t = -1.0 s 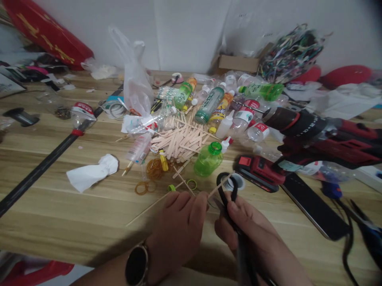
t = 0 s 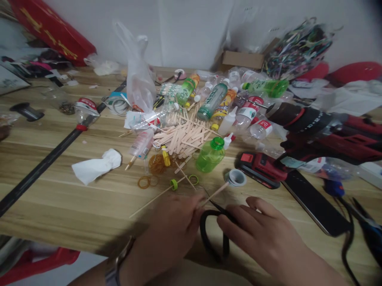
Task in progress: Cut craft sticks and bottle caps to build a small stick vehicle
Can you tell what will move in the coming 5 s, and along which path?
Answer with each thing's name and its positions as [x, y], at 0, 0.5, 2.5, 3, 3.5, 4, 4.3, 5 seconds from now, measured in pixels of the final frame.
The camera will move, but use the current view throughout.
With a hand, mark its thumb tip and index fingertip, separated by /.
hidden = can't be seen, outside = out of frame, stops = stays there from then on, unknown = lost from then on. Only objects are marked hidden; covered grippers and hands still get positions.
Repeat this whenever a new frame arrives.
black scissors: [222, 216] [224, 220] [234, 224] [234, 224] [234, 224] [237, 219] [246, 216] [255, 209]
craft stick with a hole: [212, 196] [198, 195] [217, 220] [215, 220] [216, 221] [212, 221] [206, 222] [205, 217]
left hand: [200, 205]/[209, 206] [193, 199]/[198, 210] [202, 225]/[205, 239] [204, 225]/[204, 241] [206, 225]/[204, 242] [206, 224]/[200, 236] [206, 223]/[199, 241] [186, 210]/[187, 220]

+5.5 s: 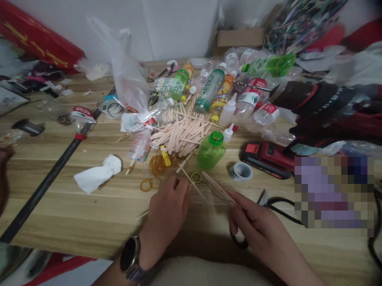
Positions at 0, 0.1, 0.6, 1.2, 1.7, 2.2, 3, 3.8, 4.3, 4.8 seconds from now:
craft stick with a hole: [220, 189] [218, 189] [211, 194] [209, 195] [209, 199] [211, 201] [213, 209] [213, 222] [215, 210] [219, 209]
skewer with green cap and cross stick: [186, 183] [191, 191] [200, 198] [201, 197] [203, 200] [204, 200] [217, 225] [219, 237] [220, 234] [220, 227]
left hand: [185, 189]/[187, 190] [191, 198]/[194, 201] [199, 206]/[204, 212] [195, 209]/[202, 212] [200, 212]/[204, 225] [205, 209]/[201, 232] [207, 217]/[222, 234] [214, 224]/[221, 254] [217, 219]/[230, 246] [215, 217]/[208, 246]
right hand: [229, 202]/[214, 189] [226, 202]/[211, 189] [222, 206]/[205, 196] [223, 211]/[211, 213] [231, 222]/[215, 223] [234, 223]/[211, 213] [221, 211]/[229, 232] [220, 219]/[228, 243] [226, 219]/[230, 242] [227, 219]/[238, 239]

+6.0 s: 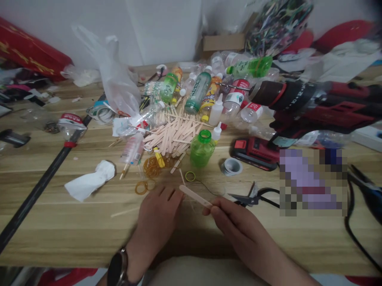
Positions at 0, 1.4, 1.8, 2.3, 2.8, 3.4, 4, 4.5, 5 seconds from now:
black scissors: [254, 200] hidden [247, 227] [238, 205] [226, 199] [236, 221] [235, 222] hidden hidden
craft stick with a hole: [201, 199] [213, 214] [225, 220] [223, 217] [232, 210] [202, 186] [198, 192] [198, 191] [200, 197]
skewer with green cap and cross stick: [179, 193] [171, 190] stops
left hand: [176, 196]/[181, 198] [205, 218]/[208, 234] [227, 250]/[217, 245] [227, 226]/[213, 238] [237, 239]/[228, 237] [200, 190]/[208, 213] [200, 194]/[192, 218] [200, 196]/[190, 221] [203, 202]/[194, 228]

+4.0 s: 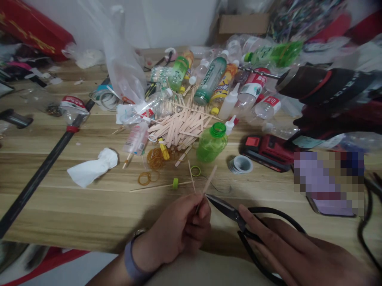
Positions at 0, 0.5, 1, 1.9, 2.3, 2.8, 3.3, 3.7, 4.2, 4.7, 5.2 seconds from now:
black scissors: [245, 224] hidden hidden [245, 235] [242, 209] [242, 211] [248, 234] [246, 232] [245, 233] [251, 231] [241, 223]
craft stick with a hole: [206, 189] [206, 188] [209, 195] [209, 199] [208, 191] [209, 192] [213, 200] [209, 198] [212, 199] [200, 177] [206, 185]
left hand: [209, 193]/[198, 216] [210, 195]/[196, 219] [213, 202]/[200, 227] [209, 201]/[196, 222] [210, 201]/[195, 215] [212, 202]/[196, 218] [212, 204]/[196, 224] [210, 203]/[194, 222] [213, 205]/[197, 222] [197, 189]/[204, 201] [198, 199]/[205, 206]

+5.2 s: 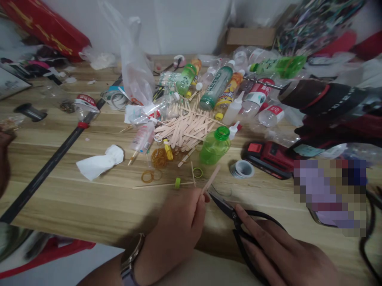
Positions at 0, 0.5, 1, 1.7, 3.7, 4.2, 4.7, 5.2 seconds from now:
black scissors: [240, 222] [237, 222] [234, 220] [229, 223] hidden hidden [270, 226] [261, 207]
craft stick with a hole: [208, 185] [209, 187] [205, 188] [203, 190] [195, 175] [211, 204] [220, 214] [220, 217]
left hand: [199, 198]/[205, 205] [196, 201]/[201, 206] [195, 200]/[196, 211] [193, 198]/[191, 210] [186, 182]/[193, 187] [204, 215]/[209, 233] [207, 221]/[207, 235] [204, 232]/[210, 236]
right hand: [254, 241]/[236, 207] [248, 239]/[229, 206] [243, 235]/[220, 209] [237, 239]/[215, 211] unknown

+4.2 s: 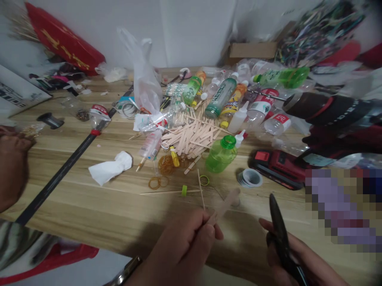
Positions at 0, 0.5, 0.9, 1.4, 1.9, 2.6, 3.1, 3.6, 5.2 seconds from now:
black scissors: hidden [283, 238] [272, 218] [280, 211] [254, 243] [252, 239] [248, 242] [254, 245] [257, 234]
craft stick with a hole: [220, 212] [229, 224] [228, 227] [227, 215] [212, 200] [212, 201] [213, 200] [215, 206] [206, 211]
left hand: [213, 223]/[218, 243] [216, 231]/[216, 245] [212, 242]/[219, 247] [220, 219]/[223, 230] [208, 206]/[209, 212] [209, 208]/[209, 222] [206, 213]/[206, 230] [204, 216]/[210, 222] [202, 224]/[207, 231]

